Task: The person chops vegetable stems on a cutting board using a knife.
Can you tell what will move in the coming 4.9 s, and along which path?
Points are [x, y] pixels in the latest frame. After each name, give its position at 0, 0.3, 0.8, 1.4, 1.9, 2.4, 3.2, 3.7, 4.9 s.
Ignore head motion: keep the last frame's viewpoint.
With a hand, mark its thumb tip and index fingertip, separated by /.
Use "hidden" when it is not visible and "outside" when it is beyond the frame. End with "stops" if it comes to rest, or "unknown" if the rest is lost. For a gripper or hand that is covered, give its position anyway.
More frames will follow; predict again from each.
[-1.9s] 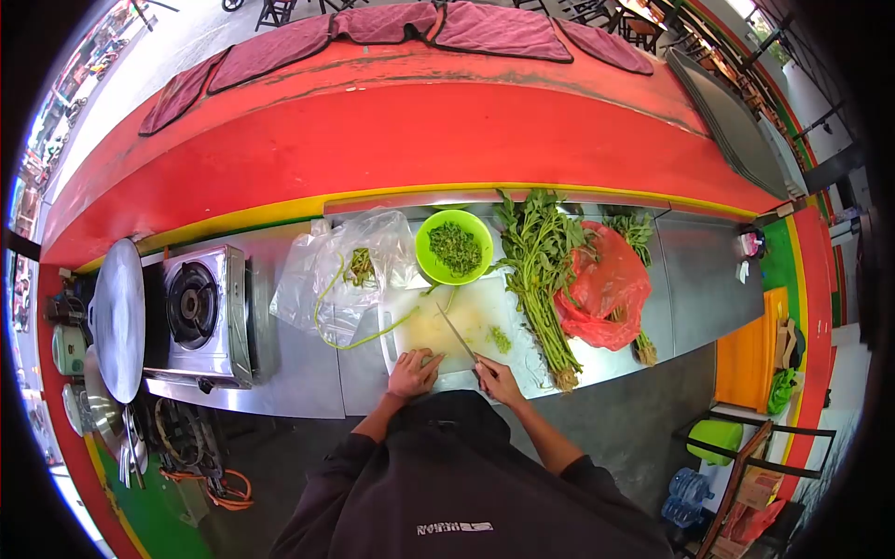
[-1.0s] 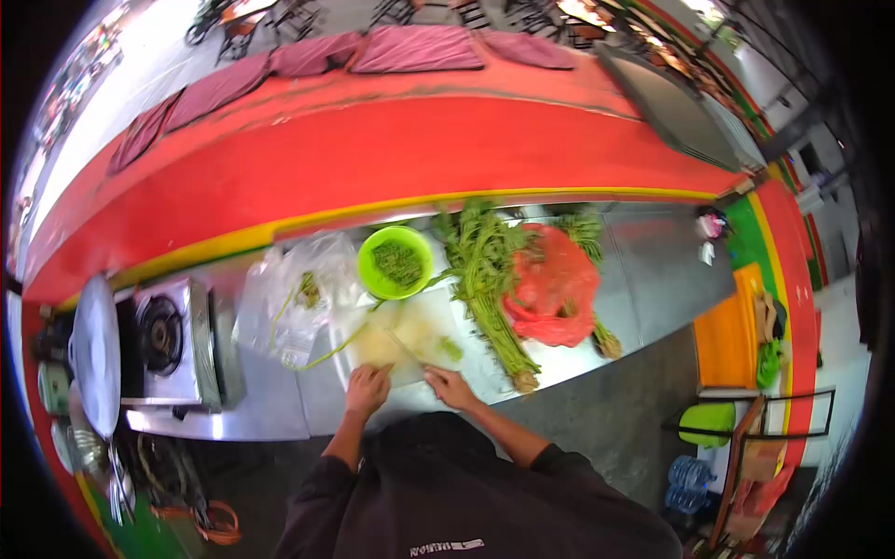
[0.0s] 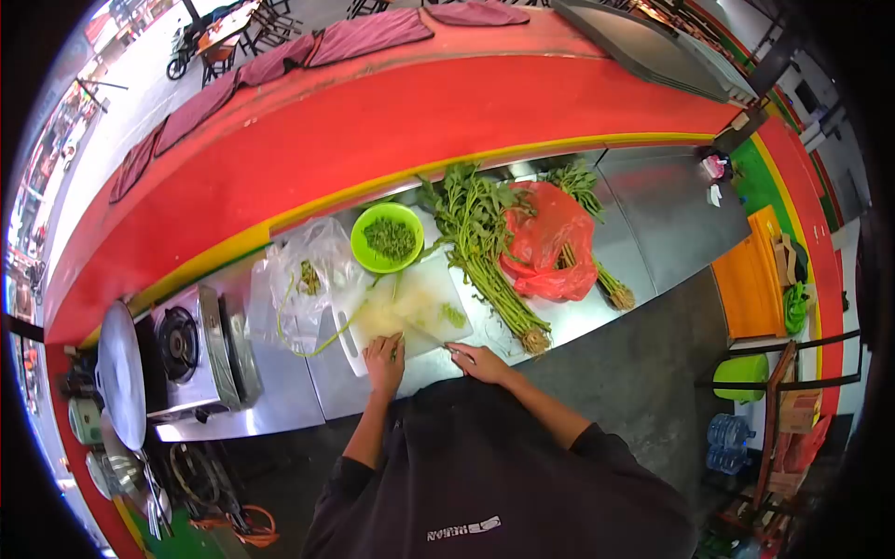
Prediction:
left hand: [402, 342]/[400, 334] [404, 346]/[402, 337] [403, 347]/[401, 337] [399, 347]/[397, 338] [402, 343]/[400, 335] [412, 337]/[412, 328] [420, 331]/[421, 323] stops

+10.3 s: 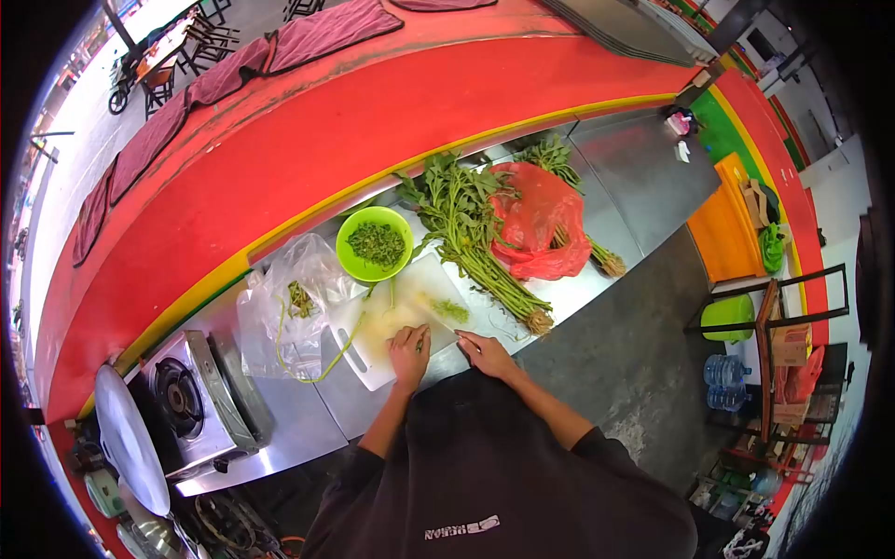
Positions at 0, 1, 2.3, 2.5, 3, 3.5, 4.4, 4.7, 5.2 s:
kitchen knife: [443, 323] [445, 330] [434, 321] [434, 323] [428, 315] stops
right hand: [461, 340]/[458, 330] [462, 347]/[456, 335] [456, 348]/[452, 336] [456, 348]/[451, 333] [445, 337]/[441, 326] stops

